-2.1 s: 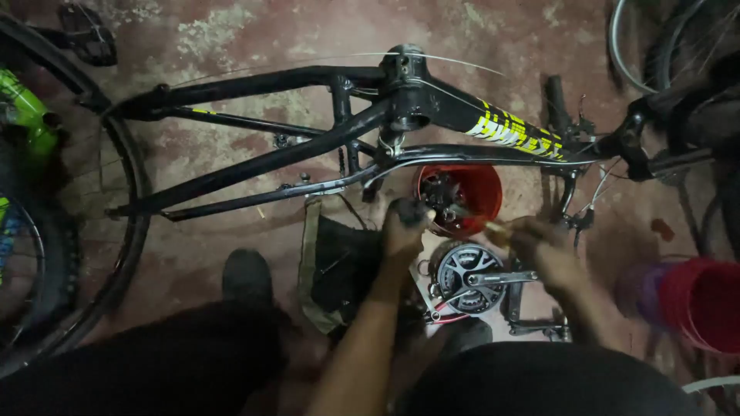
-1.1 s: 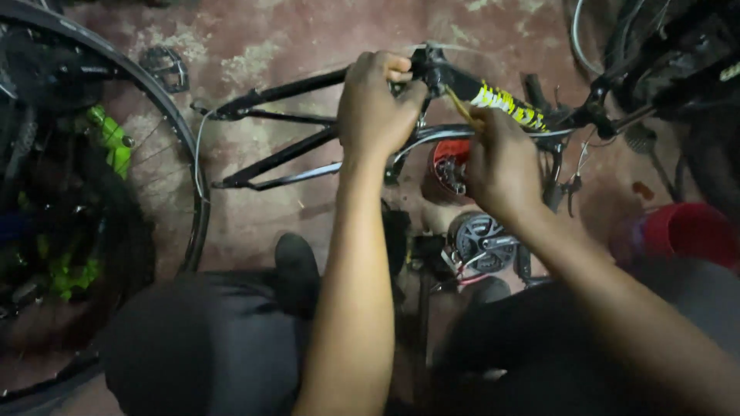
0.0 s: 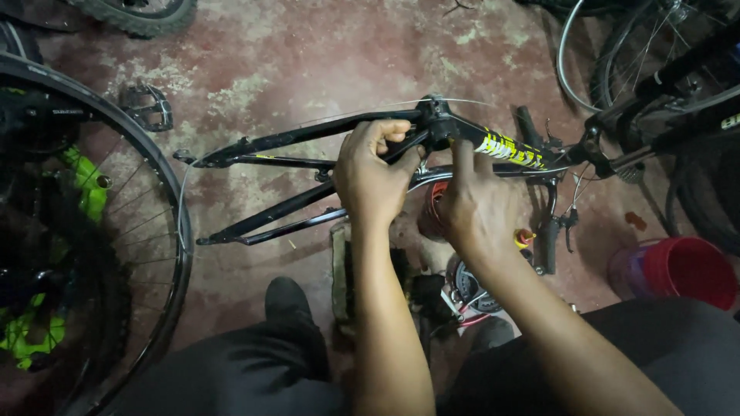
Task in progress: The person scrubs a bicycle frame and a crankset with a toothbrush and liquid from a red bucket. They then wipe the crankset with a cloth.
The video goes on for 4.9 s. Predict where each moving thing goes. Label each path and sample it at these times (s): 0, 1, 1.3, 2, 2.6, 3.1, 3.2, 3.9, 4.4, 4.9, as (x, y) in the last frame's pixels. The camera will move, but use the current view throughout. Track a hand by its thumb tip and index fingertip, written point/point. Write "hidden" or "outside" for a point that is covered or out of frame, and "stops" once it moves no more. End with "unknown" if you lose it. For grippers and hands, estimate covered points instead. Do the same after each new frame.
right hand: (460, 181)/(457, 150) (450, 161)/(464, 150) (435, 181)/(448, 175) (454, 157)/(458, 157) (436, 158)/(430, 164) (457, 150)/(436, 146) (446, 152)/(443, 147) (448, 154)/(443, 158) (460, 156)/(456, 153) (457, 148)/(441, 147)

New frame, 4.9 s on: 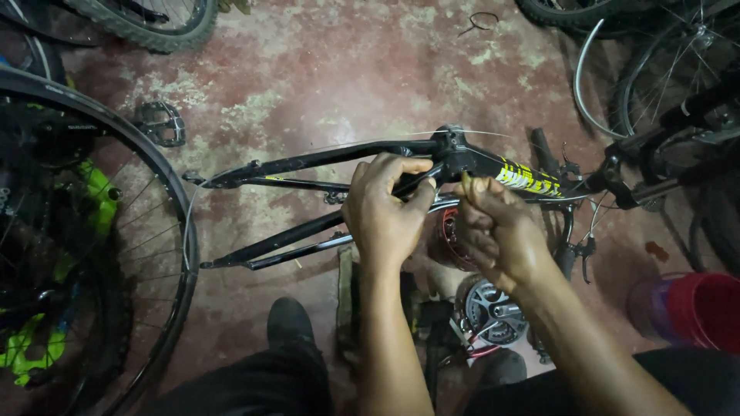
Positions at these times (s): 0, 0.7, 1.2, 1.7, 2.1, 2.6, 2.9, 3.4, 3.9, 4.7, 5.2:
yellow toothbrush: (467, 183) (505, 133) (462, 120) (465, 115) (463, 122) (507, 112) (503, 195) (468, 196) (478, 193) (456, 201) (474, 195)
left hand: (431, 185)/(428, 166) (459, 173)/(430, 137) (457, 168)/(429, 135) (455, 168)/(430, 133) (455, 166)/(429, 133) (445, 177)/(427, 132) (430, 190)/(426, 135) (435, 194)/(424, 137) (432, 192)/(422, 139) stops
right hand: (471, 187)/(453, 186) (544, 136)/(528, 135) (481, 115)/(485, 123) (491, 102)/(490, 122) (485, 108)/(488, 124) (529, 111)/(525, 115) (527, 230)/(517, 209) (497, 252)/(476, 218) (493, 248)/(481, 230) (464, 223)/(450, 231) (492, 215)/(486, 208)

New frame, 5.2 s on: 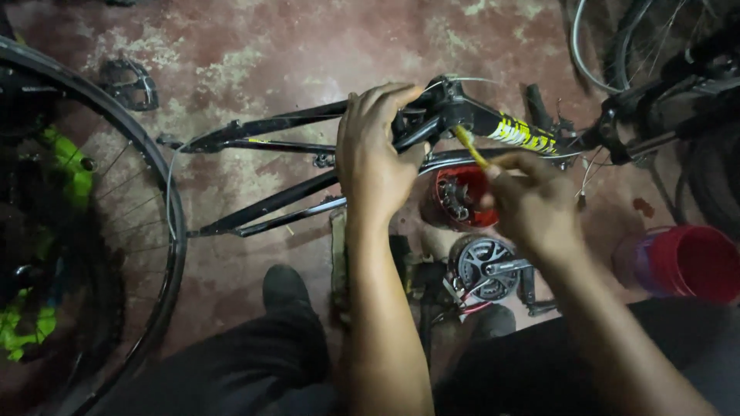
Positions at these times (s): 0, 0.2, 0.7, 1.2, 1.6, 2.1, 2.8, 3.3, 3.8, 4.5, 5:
yellow toothbrush: (473, 149) (459, 156) (468, 212) (459, 221) (461, 218) (461, 217) (462, 217) (470, 214) (436, 215) (419, 230) (411, 253)
dark metal crank spindle: hidden hidden hidden hidden hidden hidden hidden (413, 234) (431, 239) (402, 262) (386, 262)
left hand: (427, 148)/(419, 94) (417, 143)/(414, 98) (407, 238)/(409, 222) (381, 269)/(369, 258) (376, 269)/(369, 256) (373, 263)/(371, 258) (381, 269)/(371, 267) (415, 247)/(411, 230) (427, 254)/(427, 235) (398, 273)/(394, 262) (385, 272)/(379, 259)
right hand: (492, 169)/(486, 163) (468, 179)/(448, 179) (488, 222)/(487, 241) (483, 227)/(476, 227) (487, 224)/(482, 230) (484, 223)/(480, 228) (487, 224)/(484, 230) (481, 232)/(476, 215) (434, 250)/(432, 224) (411, 256)/(409, 246) (399, 263)/(398, 260)

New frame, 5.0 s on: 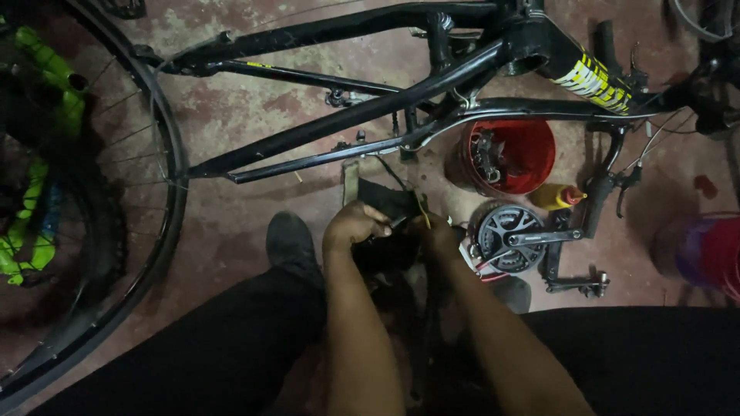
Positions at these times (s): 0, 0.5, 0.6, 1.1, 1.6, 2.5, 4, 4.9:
yellow toothbrush: (425, 215) (427, 199) (424, 200) (435, 188) (440, 185) (510, 153) hidden (535, 184)
dark metal crank spindle: (397, 223) (405, 219) (403, 219) (410, 213) (408, 215) (435, 194) (449, 183) hidden
small red bucket with metal parts: (505, 155) (505, 155) (505, 155) (505, 155) (505, 155) (505, 155) (498, 174) (482, 187)
left hand: (394, 236)/(389, 221) (396, 232)/(393, 220) (396, 231)/(394, 218) (407, 221)/(401, 211) (389, 225)/(384, 218) (441, 210)/(429, 196) (481, 195)/(458, 191) (437, 206)/(440, 213)
right hand: (410, 225)/(410, 221) (421, 205)/(419, 213) (420, 217)/(411, 215) (421, 198)/(422, 206) (426, 193)/(428, 203) (506, 166)/(496, 183) (482, 190)/(484, 195) (564, 198)/(549, 197)

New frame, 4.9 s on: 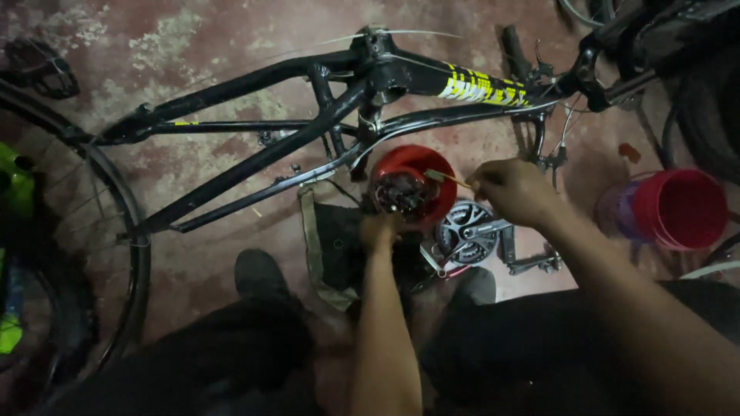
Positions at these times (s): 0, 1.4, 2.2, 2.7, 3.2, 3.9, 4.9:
yellow toothbrush: (453, 179) (443, 154) (432, 162) (436, 158) (436, 157) (436, 157) (443, 161)
dark metal crank spindle: hidden (407, 157) (414, 173) (409, 166) stops
left hand: (390, 214)/(395, 220) (411, 166)/(404, 152) (421, 177)/(412, 172) (417, 172)/(406, 169) (417, 171)/(411, 162) (417, 165)/(410, 158) (416, 175)/(409, 159)
right hand: (478, 187)/(468, 188) (460, 163)/(452, 168) (450, 171)/(446, 177) (452, 169)/(448, 179) (451, 168)/(449, 180) (455, 165)/(451, 176) (460, 169)/(458, 178)

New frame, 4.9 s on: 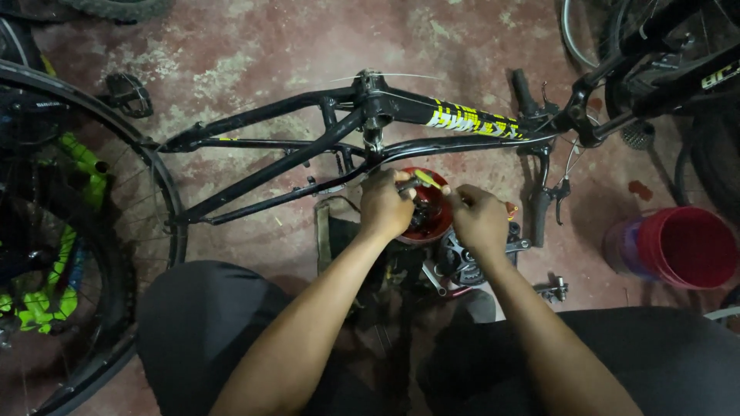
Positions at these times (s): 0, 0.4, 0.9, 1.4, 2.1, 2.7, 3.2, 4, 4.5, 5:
dark metal crank spindle: (407, 185) (412, 189) (419, 196) (412, 190) (409, 188) (409, 190) (410, 189) (411, 193) (415, 184) (417, 179)
left hand: (413, 194)/(408, 180) (411, 194)/(414, 186) (420, 209)/(423, 195) (421, 191)/(410, 190) (413, 194)/(407, 188) (411, 198)/(407, 190) (417, 204)/(408, 193) (416, 201)/(411, 190) (421, 194)/(413, 191) (417, 192)/(409, 187)
right hand: (446, 189)/(447, 198) (440, 202)/(435, 202) (440, 200)/(435, 201) (444, 198)/(438, 198) (442, 210)/(437, 211) (441, 210)/(435, 210) (446, 207)/(439, 208) (443, 206)/(438, 209) (452, 199)/(445, 203) (462, 204)/(453, 205)

